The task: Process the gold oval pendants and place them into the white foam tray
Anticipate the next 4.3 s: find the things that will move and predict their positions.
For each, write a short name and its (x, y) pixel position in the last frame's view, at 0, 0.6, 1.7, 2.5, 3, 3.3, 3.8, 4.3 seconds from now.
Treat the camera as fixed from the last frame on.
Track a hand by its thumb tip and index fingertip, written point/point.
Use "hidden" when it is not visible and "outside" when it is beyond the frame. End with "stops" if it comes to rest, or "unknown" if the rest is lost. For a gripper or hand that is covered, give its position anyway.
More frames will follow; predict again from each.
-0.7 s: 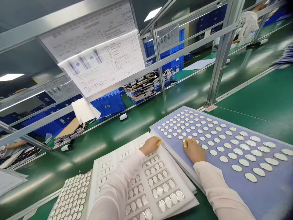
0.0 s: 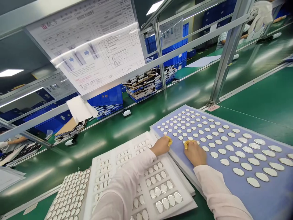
gold oval pendant: (160, 152) (143, 179) (146, 190) (145, 191) (146, 189) (143, 189) (140, 190) (140, 189)
gold oval pendant: (186, 142) (149, 180) (152, 192) (149, 192) (150, 190) (148, 190) (154, 194) (156, 194)
right hand: (184, 144)/(187, 144) (152, 184)/(150, 186) (150, 197)/(151, 198) (154, 194)/(150, 183) (149, 196)/(143, 181) (148, 195)/(141, 182) (154, 203)/(148, 190) (156, 203)/(150, 189)

